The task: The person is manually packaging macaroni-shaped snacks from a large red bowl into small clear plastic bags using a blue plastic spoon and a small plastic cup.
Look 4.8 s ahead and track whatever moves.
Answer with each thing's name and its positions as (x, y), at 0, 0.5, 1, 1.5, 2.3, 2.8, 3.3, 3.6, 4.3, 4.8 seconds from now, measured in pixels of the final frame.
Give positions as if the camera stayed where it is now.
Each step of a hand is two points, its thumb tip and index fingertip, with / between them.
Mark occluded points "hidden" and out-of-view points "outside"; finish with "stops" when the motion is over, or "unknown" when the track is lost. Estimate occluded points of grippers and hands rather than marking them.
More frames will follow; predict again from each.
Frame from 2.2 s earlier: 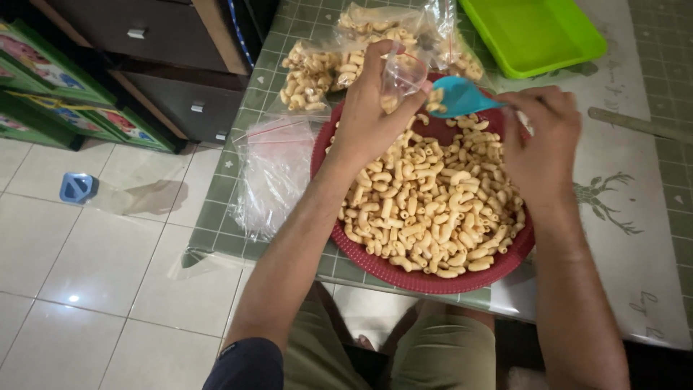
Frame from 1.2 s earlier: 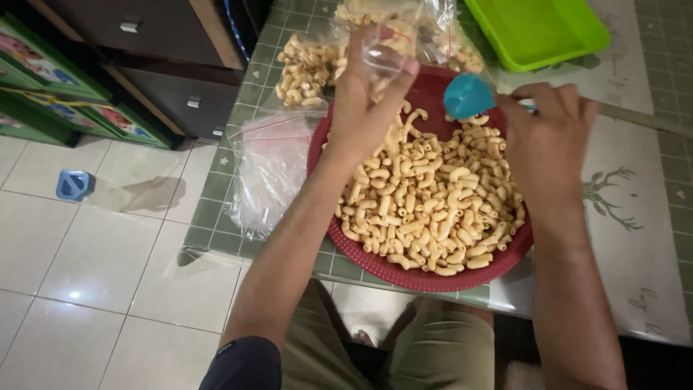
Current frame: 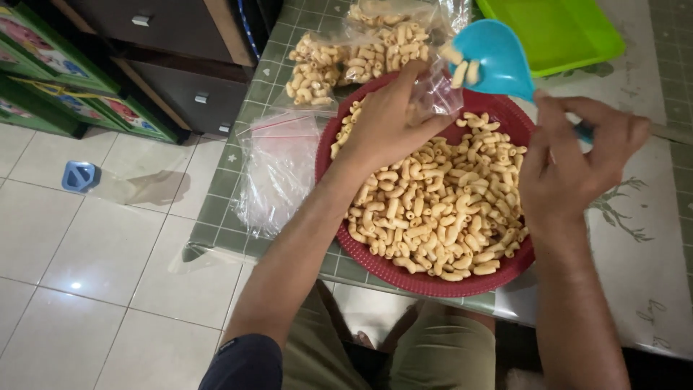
blue plastic spoon: (507, 71) (523, 66) (454, 115) (457, 119) (444, 133) (478, 97) (508, 73) (522, 69) (475, 107) (469, 110)
small clear zip bag: (433, 93) (424, 81) (416, 80) (413, 79) (403, 71) (408, 65) (438, 98) (434, 91) (397, 64) (404, 65)
left hand: (455, 116)/(435, 74) (452, 99)/(420, 37) (441, 90)/(424, 67) (441, 87)/(424, 54) (433, 75)/(411, 44) (437, 73)/(412, 24) (458, 122)/(453, 81) (459, 107)/(446, 70) (429, 69)/(409, 37) (435, 73)/(411, 36)
right hand: (578, 118)/(535, 95) (569, 89)/(546, 84) (496, 134)/(471, 114) (497, 126)/(475, 114) (482, 137)/(458, 130) (525, 105)/(505, 95) (575, 119)/(537, 94) (581, 122)/(547, 97) (503, 126)/(493, 107) (510, 120)/(492, 105)

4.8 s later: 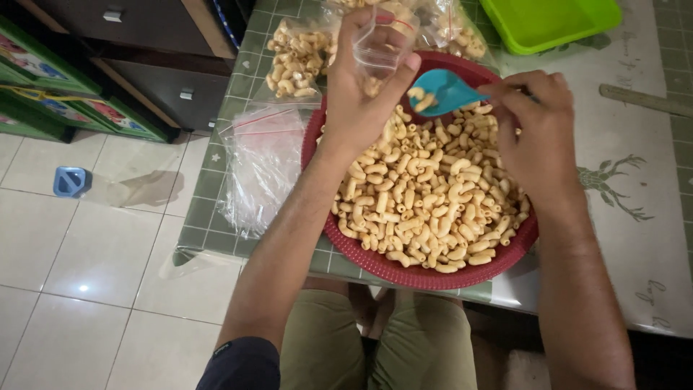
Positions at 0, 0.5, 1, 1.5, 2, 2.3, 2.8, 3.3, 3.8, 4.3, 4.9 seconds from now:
blue plastic spoon: (457, 93) (504, 48) (500, 54) (509, 51) (441, 98) (435, 114) (457, 92) (438, 112) (492, 55) (512, 46) (515, 75)
small clear zip bag: (382, 50) (418, 77) (418, 82) (420, 78) (368, 49) (370, 47) (383, 51) (386, 51) (399, 63) (412, 74) (359, 41)
left hand: (415, 57)/(387, 18) (443, 98)/(429, 60) (445, 101)/(431, 58) (444, 101)/(433, 66) (402, 44)/(370, 16) (403, 46)/(372, 19) (413, 55)/(381, 18) (416, 57)/(387, 23) (426, 77)/(411, 42) (430, 93)/(419, 57) (399, 41)/(362, 2)
right hand: (501, 102)/(480, 88) (561, 78)/(539, 60) (579, 106)/(530, 74) (548, 88)/(529, 79) (487, 115)/(460, 97) (483, 115)/(456, 102) (517, 101)/(484, 85) (483, 114)/(458, 107) (550, 79)/(529, 59) (553, 81)/(534, 73) (551, 69)/(534, 80)

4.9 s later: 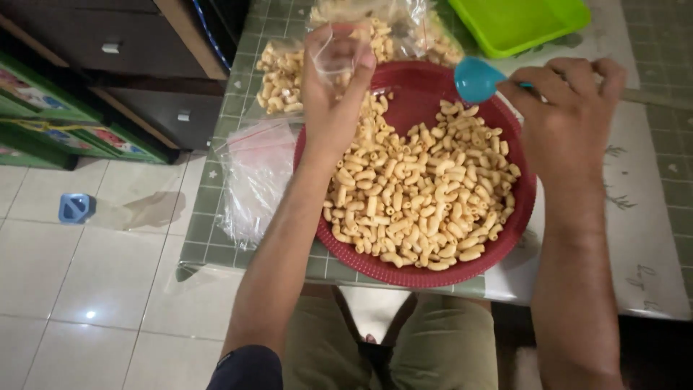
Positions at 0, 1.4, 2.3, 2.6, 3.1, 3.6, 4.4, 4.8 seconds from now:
blue plastic spoon: (487, 81) (459, 69) (477, 51) (449, 99) (428, 107) (470, 54) (416, 98) (412, 109)
small clear zip bag: (338, 61) (379, 76) (383, 76) (328, 60) (345, 65) (394, 84) (335, 80) (341, 82)
left hand: (374, 59)/(338, 25) (407, 90)/(389, 53) (407, 87)/(393, 56) (357, 56)/(329, 26) (373, 64)/(352, 37) (413, 106)/(390, 57) (330, 51)/(326, 22) (342, 53)/(317, 23)
right hand: (520, 74)/(505, 85) (508, 79)/(493, 69) (536, 76)/(510, 73) (497, 103)/(466, 90) (474, 110)/(455, 97) (525, 79)/(507, 69) (468, 125)/(435, 108) (456, 124)/(431, 107)

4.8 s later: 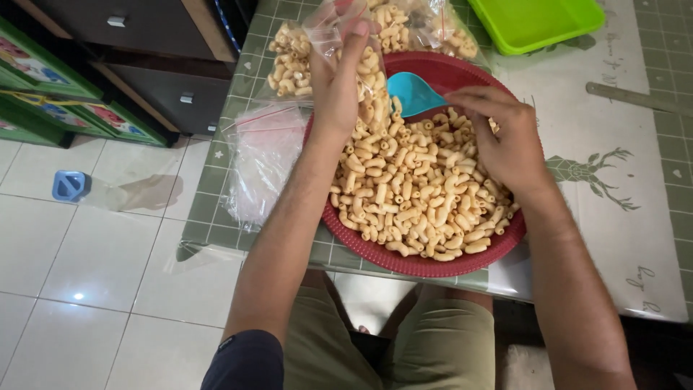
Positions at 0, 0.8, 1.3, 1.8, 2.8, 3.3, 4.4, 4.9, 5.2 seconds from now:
blue plastic spoon: (427, 96) (434, 91) (428, 113) (446, 91) (441, 104) (441, 101) (453, 25) (415, 84) (433, 88)
small clear zip bag: (357, 63) (353, 38) (359, 40) (363, 42) (368, 44) (373, 44) (366, 42) (356, 38) (364, 43)
left hand: (362, 31)/(337, 1) (383, 38)/(354, 6) (387, 38)/(368, 15) (391, 43)/(371, 17) (397, 44)/(374, 17) (401, 48)/(373, 11) (393, 50)/(372, 11) (386, 39)/(365, 11) (394, 42)/(372, 13)
right hand: (470, 114)/(446, 95) (481, 116)/(448, 101) (474, 114)/(456, 104) (496, 101)/(474, 87) (488, 108)/(461, 97) (496, 104)/(472, 93) (528, 47)/(499, 9) (467, 95)/(438, 77) (491, 79)/(461, 69)

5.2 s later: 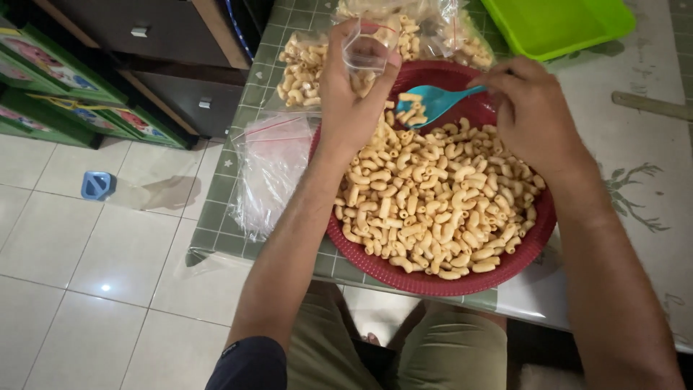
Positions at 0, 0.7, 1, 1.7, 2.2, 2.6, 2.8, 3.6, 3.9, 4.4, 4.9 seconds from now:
blue plastic spoon: (442, 101) (448, 99) (473, 64) (449, 96) (477, 52) (479, 27) (483, 27) (435, 105) (449, 79) (495, 19) (468, 41)
small clear zip bag: (367, 58) (369, 58) (376, 59) (385, 61) (385, 62) (392, 68) (393, 66) (358, 59) (367, 56) (397, 65) (378, 59)
left hand: (397, 57)/(375, 29) (401, 62)/(376, 26) (406, 67)/(386, 33) (416, 65)/(394, 32) (414, 73)/(394, 35) (425, 82)/(402, 43) (421, 78)/(399, 43) (381, 47)/(362, 17) (399, 62)/(375, 23) (422, 85)/(403, 44) (407, 66)/(387, 29)
right hand: (503, 92)/(471, 82) (508, 88)/(477, 76) (534, 56)/(511, 47) (503, 81)/(480, 74) (543, 56)/(520, 41) (563, 62)/(526, 45) (569, 69)/(528, 45) (500, 97)/(464, 89) (521, 74)/(489, 64) (564, 58)/(539, 35) (537, 66)/(504, 50)

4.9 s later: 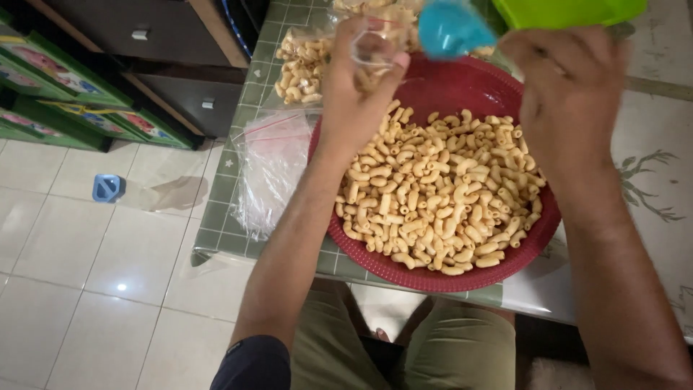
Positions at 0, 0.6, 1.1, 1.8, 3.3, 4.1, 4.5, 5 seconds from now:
blue plastic spoon: (466, 31) (437, 95) (484, 14) (480, 73) outside (418, 106) (464, 44) (461, 2)
small clear zip bag: (374, 54) (365, 48) (389, 59) (352, 46) (380, 54) (346, 61) (361, 48) (390, 59)
left hand: (403, 60)/(382, 23) (396, 52)/(368, 18) (416, 72)/(393, 39) (383, 50)/(350, 13) (406, 62)/(386, 27) (356, 33)/(329, 6) (390, 55)/(368, 14) (417, 76)/(396, 32)
right hand: (539, 55)/(504, 39) (494, 84)/(473, 76) (568, 33)/(541, 20) (518, 71)/(501, 57) (554, 50)/(526, 31) (471, 110)/(446, 99) (528, 55)/(513, 39) (517, 67)/(520, 51)

